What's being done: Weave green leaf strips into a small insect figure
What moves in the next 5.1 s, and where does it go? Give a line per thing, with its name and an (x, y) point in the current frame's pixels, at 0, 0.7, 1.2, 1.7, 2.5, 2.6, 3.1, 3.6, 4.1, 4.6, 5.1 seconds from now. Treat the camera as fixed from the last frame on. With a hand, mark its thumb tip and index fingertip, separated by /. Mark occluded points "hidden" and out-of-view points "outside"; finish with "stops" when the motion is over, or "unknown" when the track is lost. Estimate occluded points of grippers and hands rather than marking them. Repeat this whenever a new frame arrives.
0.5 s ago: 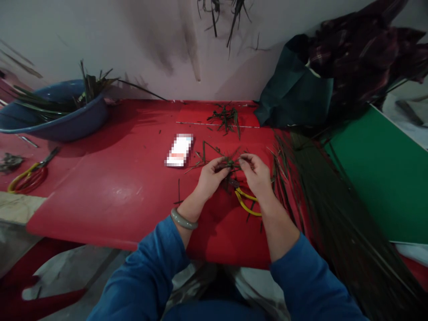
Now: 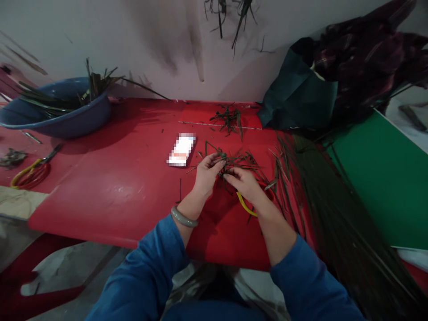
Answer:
woven green leaf insect figure: (224, 164) (228, 165) (234, 167) (230, 165) (226, 165) (226, 165) (224, 166) (224, 167) (228, 164) (232, 166) (229, 166)
left hand: (225, 162)/(220, 155) (226, 163)/(225, 162) (230, 167)/(228, 165) (231, 169)/(230, 167) (226, 162)/(224, 161) (227, 163)/(225, 161) (226, 163)/(225, 160) (225, 163)/(224, 161) (227, 164)/(228, 164) (232, 170)/(235, 170) (222, 162)/(220, 148)
right hand: (224, 176)/(224, 177) (233, 168)/(231, 172) (236, 165)/(235, 167) (234, 167)/(233, 166) (229, 175)/(227, 176) (229, 174)/(227, 176) (228, 177)/(226, 179) (226, 180)/(225, 181) (230, 172)/(228, 172) (234, 166)/(234, 167) (230, 171)/(226, 169)

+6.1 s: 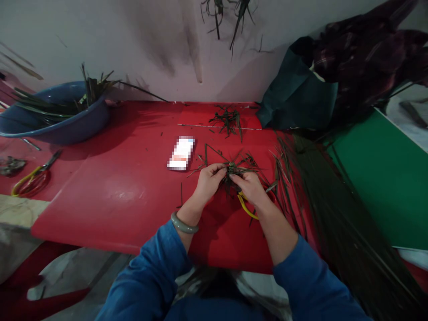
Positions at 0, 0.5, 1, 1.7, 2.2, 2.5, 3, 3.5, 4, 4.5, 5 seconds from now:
right hand: (229, 175)/(223, 172) (232, 176)/(229, 176) (235, 170)/(234, 170) (234, 171)/(233, 171) (233, 173)/(231, 172) (235, 173)/(233, 174) (245, 164)/(249, 157) (234, 171)/(231, 174) (238, 168)/(236, 168) (236, 170)/(235, 170) (235, 169)/(233, 173)

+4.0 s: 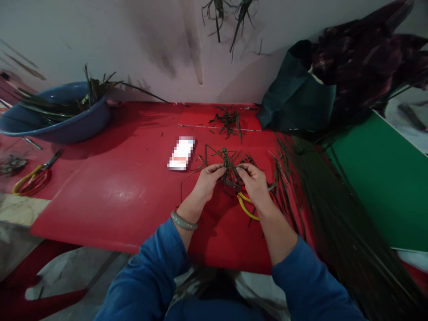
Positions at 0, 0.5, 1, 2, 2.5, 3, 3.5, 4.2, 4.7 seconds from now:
right hand: (237, 169)/(236, 168) (236, 170)/(234, 170) (235, 170)/(233, 173) (234, 176)/(232, 175) (233, 176)/(231, 174) (236, 169)/(236, 174) (234, 171)/(232, 175) stops

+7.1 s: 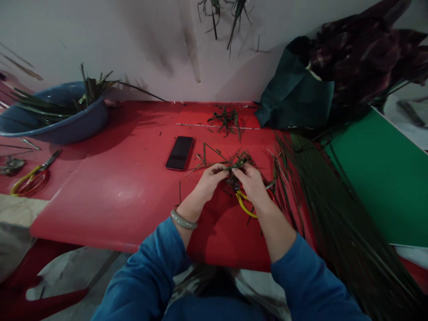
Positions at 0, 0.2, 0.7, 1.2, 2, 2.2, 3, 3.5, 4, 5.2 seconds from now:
left hand: (229, 173)/(228, 172) (230, 174)/(227, 174) (227, 175)/(225, 174) (223, 177)/(222, 175) (225, 175)/(224, 175) (224, 175)/(223, 175) (222, 175)/(223, 172) (219, 177)/(222, 170) (228, 169)/(227, 166) (231, 174)/(231, 168)

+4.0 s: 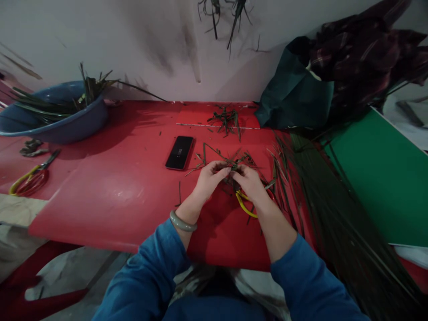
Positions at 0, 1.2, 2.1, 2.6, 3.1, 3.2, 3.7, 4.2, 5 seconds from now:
woven green leaf insect figure: (233, 168) (230, 169) (229, 171) (231, 173) (230, 174) stops

